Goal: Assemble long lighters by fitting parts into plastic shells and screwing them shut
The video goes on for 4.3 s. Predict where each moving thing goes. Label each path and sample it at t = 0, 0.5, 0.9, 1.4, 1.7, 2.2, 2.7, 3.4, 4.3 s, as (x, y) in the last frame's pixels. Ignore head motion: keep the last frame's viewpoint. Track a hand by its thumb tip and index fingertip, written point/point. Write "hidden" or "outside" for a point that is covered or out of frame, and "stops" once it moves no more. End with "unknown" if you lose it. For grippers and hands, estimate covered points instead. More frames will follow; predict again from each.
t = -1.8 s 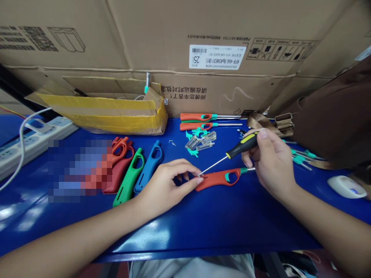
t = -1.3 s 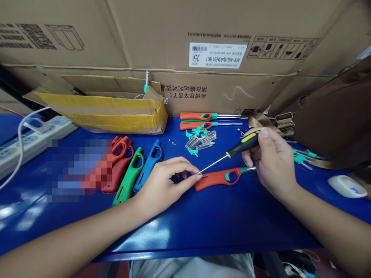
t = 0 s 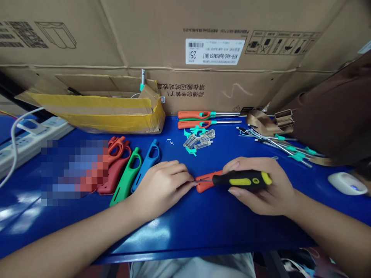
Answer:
black and yellow screwdriver: (235, 180) (251, 168) (247, 173) (245, 173) (243, 168) (242, 163) (238, 158) (241, 158) (251, 162)
left hand: (196, 183)/(194, 184) (204, 199)/(206, 176) (200, 193)/(207, 178) (200, 193)/(206, 178) (200, 193)/(206, 178) (200, 193)/(207, 178) (200, 194)/(206, 178) (200, 194)/(207, 179) (202, 186)/(207, 187)
right hand: (227, 191)/(227, 174) (238, 174)/(245, 159) (237, 180)/(242, 166) (235, 180)/(241, 163) (233, 176)/(243, 150) (234, 168)/(244, 144) (231, 161)/(237, 142) (235, 158)/(242, 144) (244, 165)/(256, 147)

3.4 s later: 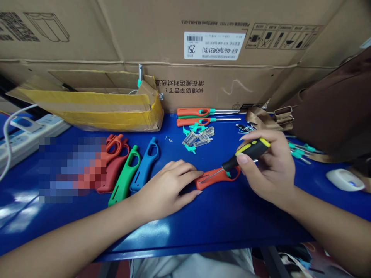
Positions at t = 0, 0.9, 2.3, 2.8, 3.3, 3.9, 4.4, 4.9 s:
black and yellow screwdriver: (241, 155) (251, 159) (244, 175) (253, 177) (252, 167) (247, 168) (238, 160) (215, 158)
left hand: (200, 192)/(206, 176) (201, 183)/(206, 184) (198, 184)/(195, 184) (203, 194)/(203, 180) (204, 197)/(209, 178) (204, 195)/(210, 178) (205, 195)/(210, 177) (205, 193)/(209, 181)
right hand: (235, 155)/(242, 141) (243, 162)/(256, 143) (230, 187)/(242, 166) (236, 182)/(249, 166) (242, 172)/(254, 150) (234, 175)/(247, 152) (228, 167)/(234, 138) (215, 163)/(198, 136)

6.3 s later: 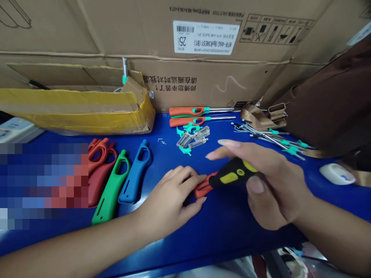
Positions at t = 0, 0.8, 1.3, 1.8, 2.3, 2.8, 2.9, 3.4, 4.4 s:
black and yellow screwdriver: (228, 175) (221, 179) (226, 188) (225, 180) (216, 186) (216, 184) (221, 181) (221, 178) (218, 171)
right hand: (249, 177)/(212, 157) (242, 181)/(208, 169) (229, 199)/(213, 179) (236, 187)/(211, 161) (232, 191)/(206, 188) (218, 189)/(205, 181) (215, 187)/(203, 173) (221, 186)/(202, 164) (231, 182)/(207, 163)

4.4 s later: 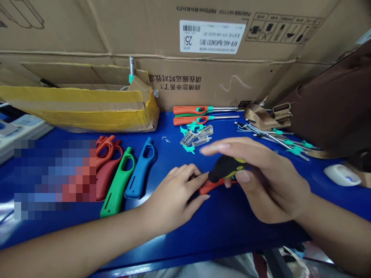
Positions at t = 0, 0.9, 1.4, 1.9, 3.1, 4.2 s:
black and yellow screwdriver: (224, 168) (226, 170) (230, 190) (233, 208) (235, 198) (231, 194)
orange long lighter: (212, 185) (213, 185) (266, 156) (225, 172) (207, 185) (204, 188)
left hand: (207, 195)/(214, 180) (207, 194)/(212, 182) (205, 193)/(210, 187) (203, 191)/(212, 182) (207, 196)/(213, 179) (206, 196)/(211, 182)
right hand: (236, 178)/(214, 160) (233, 183)/(209, 161) (232, 209)/(207, 202) (215, 205)/(206, 211) (226, 211)/(216, 191) (234, 204)/(208, 182)

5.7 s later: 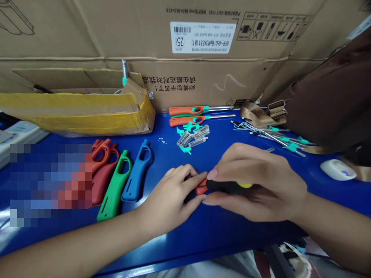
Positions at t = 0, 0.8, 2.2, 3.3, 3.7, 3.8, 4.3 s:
black and yellow screwdriver: hidden hidden (329, 98) (253, 124) (230, 133) (228, 133) (232, 137)
orange long lighter: (202, 187) (204, 185) (187, 112) (185, 116) stops
blue lighter shell half: (137, 171) (137, 171) (137, 171) (145, 158) (147, 155) (147, 154) (188, 186)
left hand: (202, 195)/(208, 183) (203, 195)/(210, 179) (179, 123)/(174, 121) (166, 160)/(160, 148) (146, 166)/(142, 152) (145, 166)/(143, 153) (181, 189)/(184, 169)
right hand: (209, 198)/(205, 182) (212, 189)/(209, 179) (279, 103)/(302, 95) (228, 128)/(228, 129) (231, 138)/(222, 137) (230, 142)/(221, 139) (207, 174)/(201, 159)

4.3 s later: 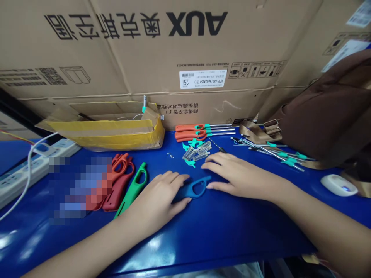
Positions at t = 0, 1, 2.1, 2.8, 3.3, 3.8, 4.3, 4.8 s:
blue lighter shell half: (191, 189) (199, 189) (197, 198) (205, 197) (198, 187) (198, 188) (198, 191) (196, 192)
blue lighter shell half: hidden (201, 181) (196, 171) stops
metal nozzle tube with wires: hidden hidden hidden (271, 141) (218, 157) (211, 172) (212, 185) (214, 190)
left hand: (187, 199)/(189, 181) (188, 195)/(195, 181) (200, 216)/(197, 173) (196, 206)/(206, 192) (193, 196)/(194, 186) (189, 185)/(187, 185) (188, 186)/(192, 183) (191, 200)/(191, 186)
right hand: (210, 185)/(204, 172) (230, 181)/(223, 187) (222, 199)/(218, 195) (273, 147)/(271, 146) (228, 161)/(222, 161) (216, 178)/(212, 172) (218, 185)/(219, 189) (220, 191)/(221, 195)

